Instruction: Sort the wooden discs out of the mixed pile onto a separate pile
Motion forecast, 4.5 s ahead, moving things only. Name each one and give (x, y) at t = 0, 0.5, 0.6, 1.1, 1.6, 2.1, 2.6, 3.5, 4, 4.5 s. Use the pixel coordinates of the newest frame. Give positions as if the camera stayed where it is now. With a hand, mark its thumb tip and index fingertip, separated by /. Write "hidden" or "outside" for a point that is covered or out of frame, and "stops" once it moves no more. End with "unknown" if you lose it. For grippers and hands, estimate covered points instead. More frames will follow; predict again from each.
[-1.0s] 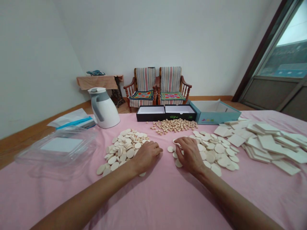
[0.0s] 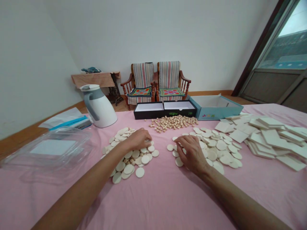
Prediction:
round wooden disc: hidden (157, 140) (172, 140) hidden hidden hidden hidden hidden hidden hidden
right hand: (179, 145)/(175, 144) (194, 135)/(191, 133) (194, 135)/(191, 134) (194, 135)/(190, 134) (193, 136)/(189, 135) (192, 137)/(188, 136) (190, 138)/(187, 137) (188, 139)/(185, 139) stops

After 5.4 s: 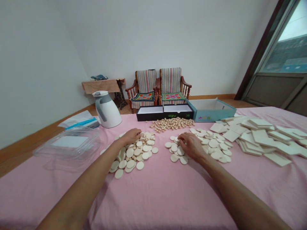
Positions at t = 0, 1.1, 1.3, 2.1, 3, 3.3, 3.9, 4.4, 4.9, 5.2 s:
round wooden disc: hidden hidden hidden hidden (156, 142) (156, 142) (168, 137) hidden hidden hidden
left hand: (140, 135)/(141, 137) (151, 138)/(153, 138) (149, 141)/(151, 141) (139, 136)/(141, 135) (145, 143)/(147, 141) stops
right hand: (181, 140)/(179, 141) (180, 141)/(178, 142) (179, 141)/(177, 142) (154, 140)/(149, 138) (194, 133)/(194, 131) (170, 141)/(164, 141) (171, 138)/(164, 137) (164, 157)/(161, 151) (167, 152)/(164, 152) (165, 152)/(163, 151)

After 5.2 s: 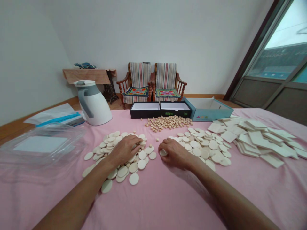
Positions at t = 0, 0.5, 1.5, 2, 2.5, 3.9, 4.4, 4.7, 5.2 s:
small wooden bead: (157, 139) (157, 139) (157, 139) hidden hidden (163, 135) (185, 118) hidden hidden
small wooden bead: hidden hidden hidden hidden hidden (150, 146) (150, 146) (150, 146) (165, 130)
right hand: (164, 156)/(161, 154) (194, 133)/(195, 131) (184, 136)/(185, 134) (154, 154)/(145, 149) (153, 159)/(149, 157) (167, 137)/(163, 137) (188, 121)/(184, 119) (163, 137)/(158, 138) (168, 134)/(163, 131)

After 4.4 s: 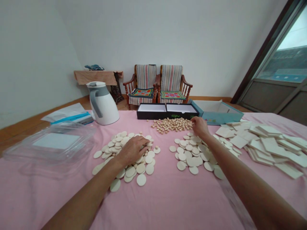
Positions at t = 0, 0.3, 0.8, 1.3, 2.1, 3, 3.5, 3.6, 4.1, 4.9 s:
small wooden bead: (157, 148) (157, 148) (172, 132) hidden hidden hidden hidden hidden hidden hidden
round wooden disc: (150, 169) (150, 169) (150, 169) (150, 169) (150, 169) (150, 169) (150, 169) (150, 168) (169, 153) hidden
left hand: (147, 147)/(150, 144) (148, 147)/(150, 145) (148, 147)/(150, 145) (146, 142)/(149, 142) (148, 147)/(150, 146) (183, 140)/(184, 141) (152, 165)/(157, 162) (150, 174)/(154, 169) (169, 156)/(173, 152) (139, 139)/(141, 138)
right hand: (195, 124)/(190, 121) (170, 139)/(164, 139) (175, 136)/(170, 133) (161, 154)/(157, 155) (196, 140)/(193, 137) (207, 136)/(203, 136) (206, 137)/(203, 136) (207, 137)/(204, 136) (206, 136)/(203, 136) (177, 150)/(172, 148)

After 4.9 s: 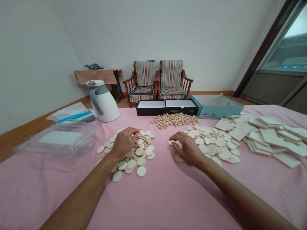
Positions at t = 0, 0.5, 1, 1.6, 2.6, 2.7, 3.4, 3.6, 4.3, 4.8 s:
round wooden disc: (151, 155) (151, 155) (151, 155) (151, 155) (153, 156) (160, 152) hidden hidden hidden hidden
left hand: (138, 134)/(141, 133) (121, 130)/(122, 131) (132, 131)/(130, 131) (139, 131)/(139, 129) (130, 137)/(129, 134) stops
right hand: (175, 143)/(170, 141) (152, 150)/(148, 149) (156, 152)/(149, 151) (178, 140)/(175, 137) (155, 160)/(154, 156) (162, 154)/(161, 151) (151, 157)/(148, 150) (146, 159)/(146, 156) (181, 133)/(180, 129) (153, 136)/(151, 137)

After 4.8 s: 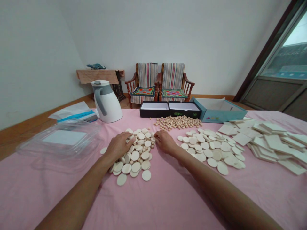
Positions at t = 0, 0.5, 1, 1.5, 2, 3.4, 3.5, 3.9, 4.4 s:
round wooden disc: (154, 139) (190, 127) hidden hidden hidden hidden hidden hidden hidden
right hand: (157, 138)/(155, 139) (190, 131)/(189, 127) (180, 130)/(177, 128) (149, 133)/(142, 130) (162, 135)/(157, 136) (185, 139)/(181, 135) (172, 144)/(166, 139) (162, 147)/(160, 147) (163, 149)/(159, 146)

